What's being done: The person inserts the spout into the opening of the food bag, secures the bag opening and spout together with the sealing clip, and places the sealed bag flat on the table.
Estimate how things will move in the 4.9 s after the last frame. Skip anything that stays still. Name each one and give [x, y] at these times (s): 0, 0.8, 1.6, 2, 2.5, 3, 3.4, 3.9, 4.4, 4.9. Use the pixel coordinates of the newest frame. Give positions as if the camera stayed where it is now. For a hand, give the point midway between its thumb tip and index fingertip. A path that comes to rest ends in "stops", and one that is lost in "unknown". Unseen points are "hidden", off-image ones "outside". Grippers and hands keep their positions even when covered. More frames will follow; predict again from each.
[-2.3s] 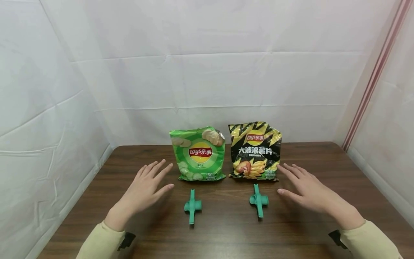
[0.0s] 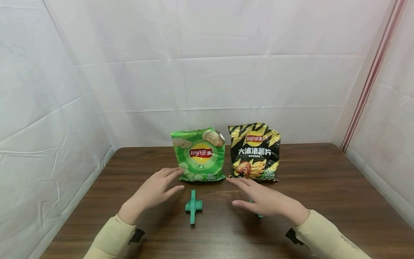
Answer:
right hand: [225, 187] [209, 193] [201, 195] [199, 200] [196, 202] [197, 202] [197, 203] [197, 204] [197, 202] [201, 196]

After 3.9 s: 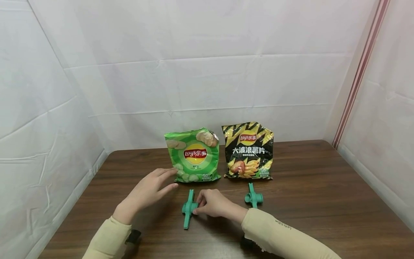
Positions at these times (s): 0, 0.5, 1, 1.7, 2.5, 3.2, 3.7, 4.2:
teal hinged sealing clip: [188, 209] [189, 208] [193, 203] [197, 197] [200, 186] [200, 182] stops
teal capped pour spout: [193, 207] [194, 206] [197, 201] [199, 192] [202, 181] [202, 177] [201, 176] [199, 175]
right hand: [193, 205] [193, 203] [196, 196] [197, 187] [199, 175] [198, 171] stops

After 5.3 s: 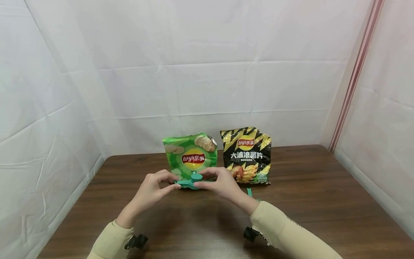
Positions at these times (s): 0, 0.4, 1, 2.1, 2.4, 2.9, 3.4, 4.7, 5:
teal hinged sealing clip: [193, 186] [194, 185] [194, 186] [194, 188] [195, 188] [194, 189] [194, 189] [193, 196] [191, 201]
teal capped pour spout: [197, 178] [197, 178] [197, 179] [197, 182] [198, 182] [197, 182] [197, 182] [195, 187] [193, 192]
left hand: [178, 183] [179, 182] [179, 181] [176, 181] [176, 183] [175, 184] [174, 187] [175, 196] [172, 199]
right hand: [193, 177] [193, 176] [193, 178] [193, 180] [193, 181] [193, 182] [193, 180] [191, 185] [189, 189]

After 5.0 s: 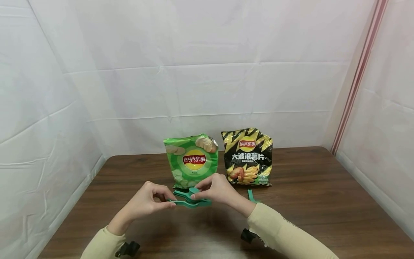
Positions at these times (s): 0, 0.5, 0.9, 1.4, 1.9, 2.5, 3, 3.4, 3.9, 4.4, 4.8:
teal hinged sealing clip: [191, 202] [191, 207] [191, 207] [195, 212] [197, 214] [196, 215] [197, 211] [197, 212] stops
teal capped pour spout: [193, 193] [192, 197] [192, 197] [191, 196] [197, 187] [205, 184] [205, 183] [204, 180] [205, 178] [207, 175] [210, 171]
left hand: [173, 200] [170, 204] [170, 203] [172, 207] [174, 210] [176, 209] [176, 208] [176, 210] [175, 210] [174, 207] [170, 192]
right hand: [189, 190] [190, 195] [189, 196] [189, 192] [195, 182] [202, 178] [203, 178] [203, 175] [204, 173] [206, 171] [209, 168]

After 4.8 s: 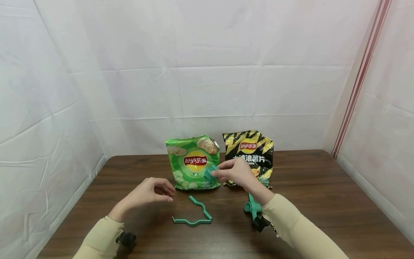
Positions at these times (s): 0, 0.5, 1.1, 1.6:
teal capped pour spout: [211, 173] [214, 168] [218, 165] [220, 163]
left hand: [171, 193] [163, 170] [165, 147] [171, 145]
right hand: [209, 169] [212, 164] [216, 161] [217, 160]

